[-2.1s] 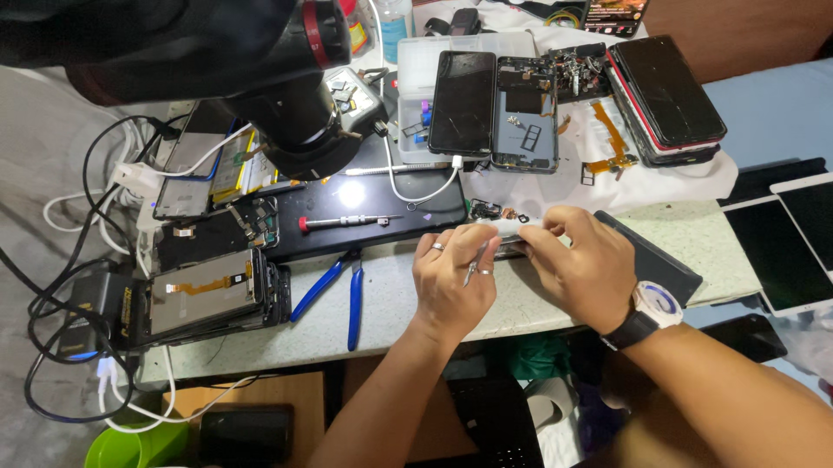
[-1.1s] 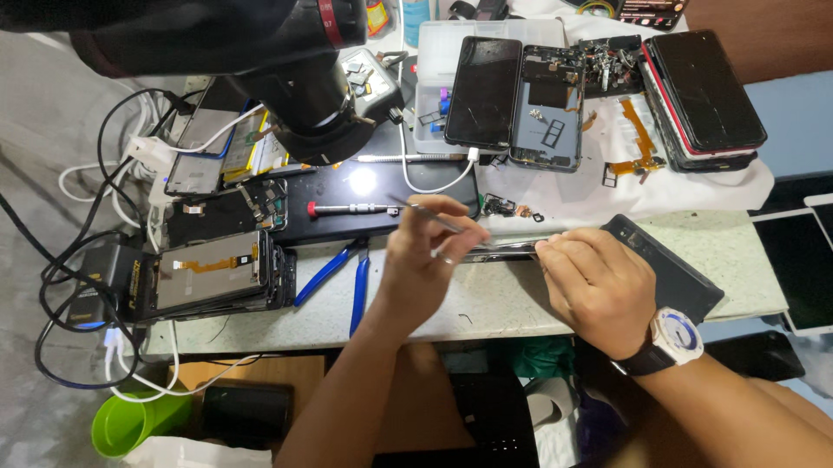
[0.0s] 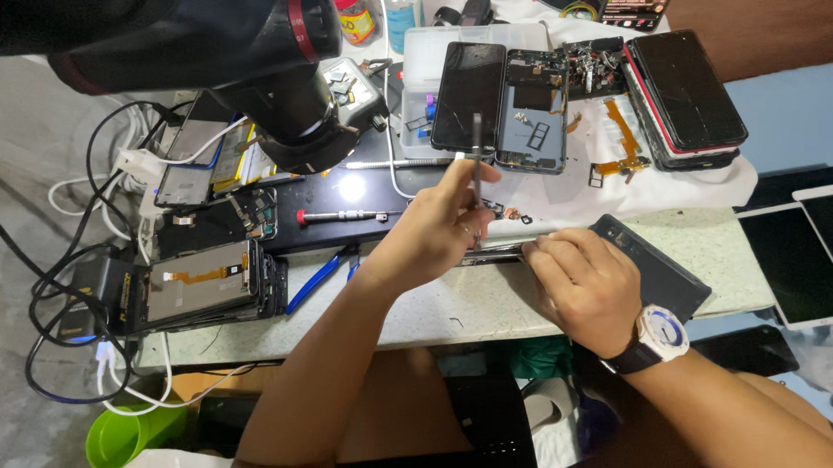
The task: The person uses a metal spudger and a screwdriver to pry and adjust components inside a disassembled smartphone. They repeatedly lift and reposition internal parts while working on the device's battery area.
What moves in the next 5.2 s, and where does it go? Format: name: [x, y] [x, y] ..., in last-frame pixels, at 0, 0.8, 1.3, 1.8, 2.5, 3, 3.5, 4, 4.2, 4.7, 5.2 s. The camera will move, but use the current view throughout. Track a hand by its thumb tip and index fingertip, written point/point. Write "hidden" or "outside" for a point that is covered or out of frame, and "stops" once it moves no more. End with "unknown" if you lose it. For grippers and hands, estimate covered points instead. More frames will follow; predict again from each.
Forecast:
smartphone with back cover removed: [521, 251] [517, 255] [507, 253] [496, 255] [486, 255] stops
metal spudger: [476, 175] [475, 187] [460, 201] [460, 171] [434, 187] [450, 203] [433, 210] [430, 187] [453, 180] [433, 190] [431, 192]
left hand: [487, 217]/[491, 179] [488, 225]/[480, 197] [471, 214]/[473, 191] [471, 216]/[474, 182] [458, 209]/[454, 189] [465, 223]/[457, 199] [455, 217]/[446, 197] [449, 212]/[446, 185] [458, 222]/[455, 196] [453, 212]/[453, 191] [449, 211]/[444, 195]
right hand: [533, 258]/[531, 250] [507, 266]/[507, 244] [501, 264]/[494, 246] [503, 262]/[492, 244] [503, 262]/[490, 244] [502, 259]/[490, 246] [507, 263]/[491, 247] stops

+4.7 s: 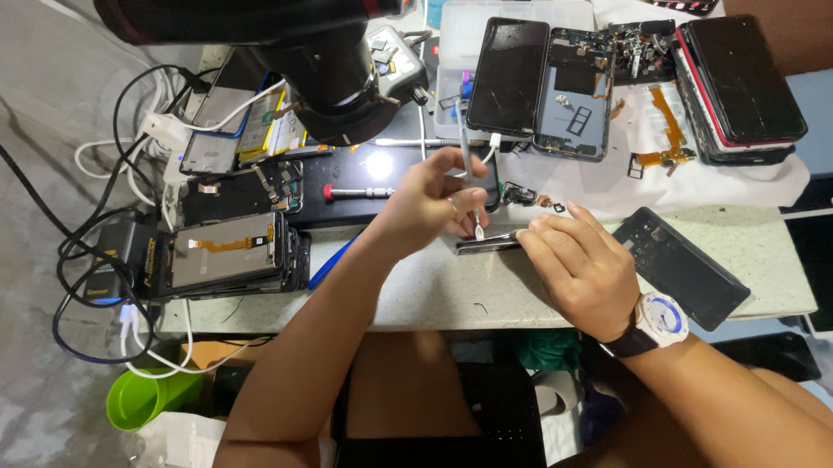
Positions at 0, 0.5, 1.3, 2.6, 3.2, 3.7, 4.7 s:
metal spudger: [467, 169] [463, 171] [489, 174] [458, 172] [476, 186] [495, 160] [485, 165]
left hand: [487, 193]/[487, 172] [481, 192]/[476, 176] [501, 203]/[498, 181] [481, 200]/[470, 179] [503, 216]/[487, 189] [511, 199]/[505, 180] [502, 194]/[495, 177]

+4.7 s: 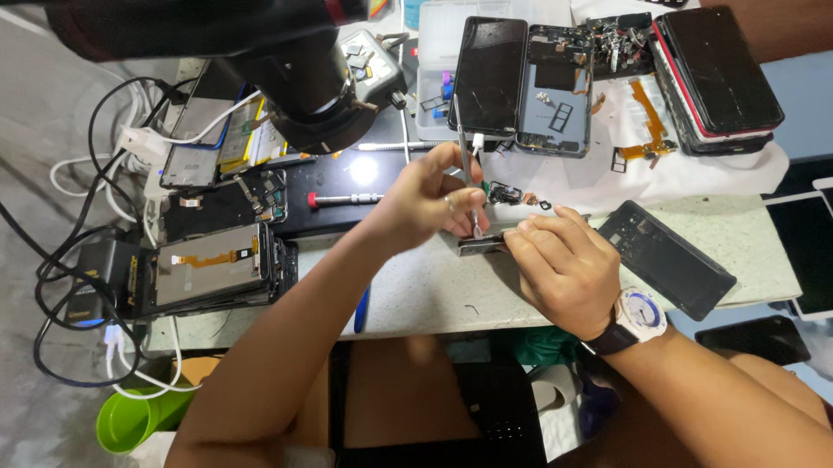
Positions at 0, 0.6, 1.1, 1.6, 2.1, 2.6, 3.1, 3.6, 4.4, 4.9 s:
smartphone with back cover removed: [515, 241] [519, 238] [516, 236] [518, 236] [516, 238] [512, 234] [540, 220] [576, 224] [570, 273] [555, 269]
metal spudger: [466, 165] [461, 166] [477, 201] [459, 165] [494, 156] [487, 157] [472, 162] [486, 171] [505, 187] [504, 190]
left hand: [484, 193]/[476, 177] [477, 189]/[471, 173] [491, 226]/[479, 209] [479, 193]/[469, 176] [510, 201]/[504, 181] [488, 194]/[496, 170] [495, 183]/[484, 164] [500, 167]/[488, 156] [524, 194]/[518, 186] [516, 189]/[509, 177]
right hand: [522, 250]/[511, 232] [519, 243]/[513, 231] [521, 241]/[514, 227] [522, 241]/[515, 227] [517, 241]/[517, 228] [511, 236]/[513, 219] [566, 217]/[581, 169] [593, 209]/[608, 164] [604, 256]/[595, 238] [581, 268]/[567, 241]

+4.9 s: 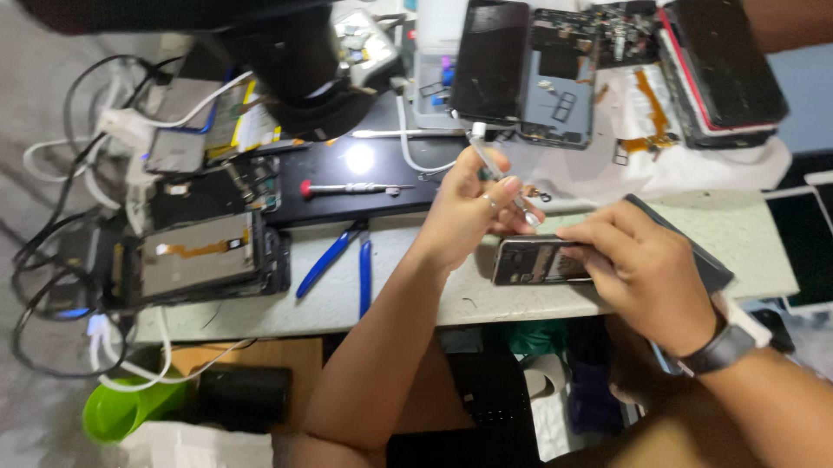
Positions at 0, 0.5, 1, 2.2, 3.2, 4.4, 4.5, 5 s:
smartphone with back cover removed: [553, 260] [534, 251] stops
metal spudger: [501, 178] [421, 233] [427, 256] [511, 198] [495, 179] [497, 173] [491, 177] [504, 192]
left hand: [514, 177]/[506, 165] [442, 238]/[428, 226] [464, 256]/[446, 249] [499, 236]/[507, 212] [514, 218]/[502, 197] [509, 220]/[503, 197] [510, 209]/[503, 191] [510, 230]/[507, 202]
right hand: [580, 259]/[566, 231] [559, 249]/[543, 239] [564, 257]/[541, 245] [557, 265]/[540, 245] [557, 255]/[543, 244] [555, 258]/[544, 243] [555, 260]/[543, 243] [552, 253]/[543, 240]

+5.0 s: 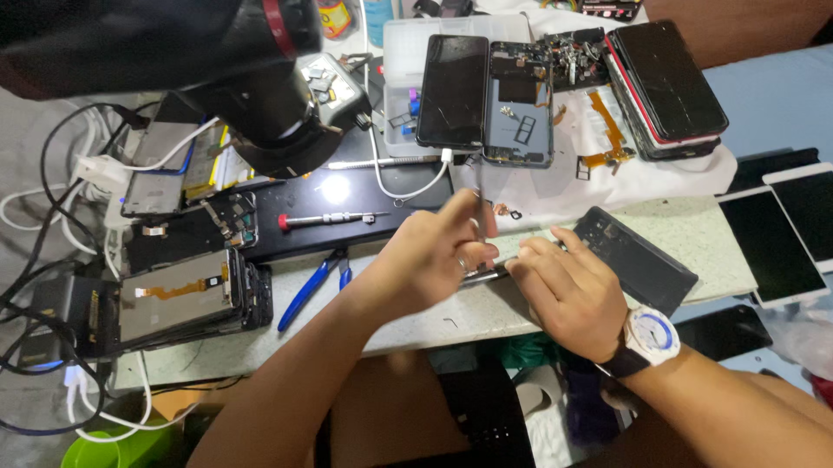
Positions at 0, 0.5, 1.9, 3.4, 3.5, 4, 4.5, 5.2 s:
metal spudger: [478, 214] [508, 234] [457, 194] [432, 213] [436, 206] [464, 201] [480, 236] [432, 202]
left hand: [486, 250]/[481, 224] [498, 263]/[499, 227] [476, 225]/[467, 209] [457, 236]/[442, 217] [459, 232]/[446, 211] [477, 247]/[468, 224] [473, 264]/[487, 232] [462, 227]/[449, 209]
right hand: [528, 270]/[518, 258] [515, 279]/[509, 256] [512, 275]/[502, 256] [511, 267]/[501, 257] [510, 269]/[502, 257] [506, 266]/[504, 256] [492, 282]/[493, 259] [480, 279]/[490, 259]

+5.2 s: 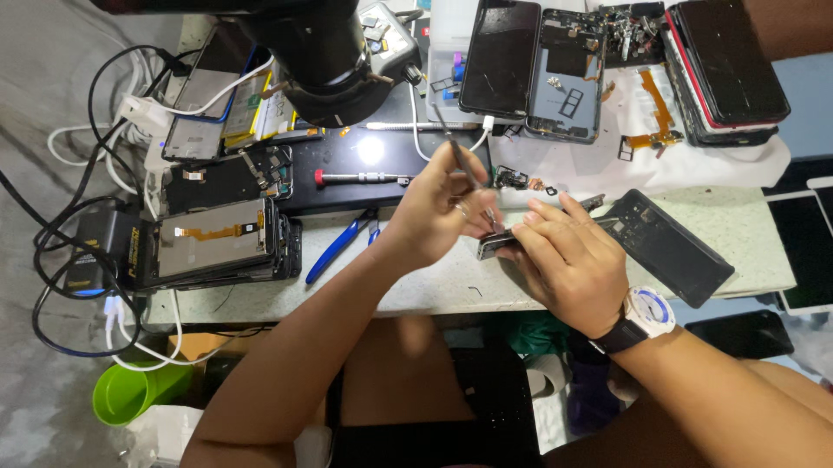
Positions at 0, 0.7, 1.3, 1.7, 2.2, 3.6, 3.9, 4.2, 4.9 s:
metal spudger: [463, 166] [481, 162] [485, 166] [479, 169] [487, 183] [459, 167] [484, 172] [524, 197] [422, 175]
left hand: [492, 194]/[480, 175] [497, 192]/[489, 176] [503, 197]/[495, 182] [498, 195]/[487, 180] [506, 211]/[493, 191] [488, 197]/[473, 177] [502, 204]/[491, 176] [516, 238]/[509, 213] [473, 189]/[454, 174]
right hand: [506, 248]/[518, 227] [507, 248]/[517, 227] [506, 249]/[517, 229] [516, 245]/[517, 230] [502, 250]/[518, 228] [506, 238]/[516, 222] [498, 239]/[516, 221] [508, 237]/[515, 213] [552, 204]/[566, 202]

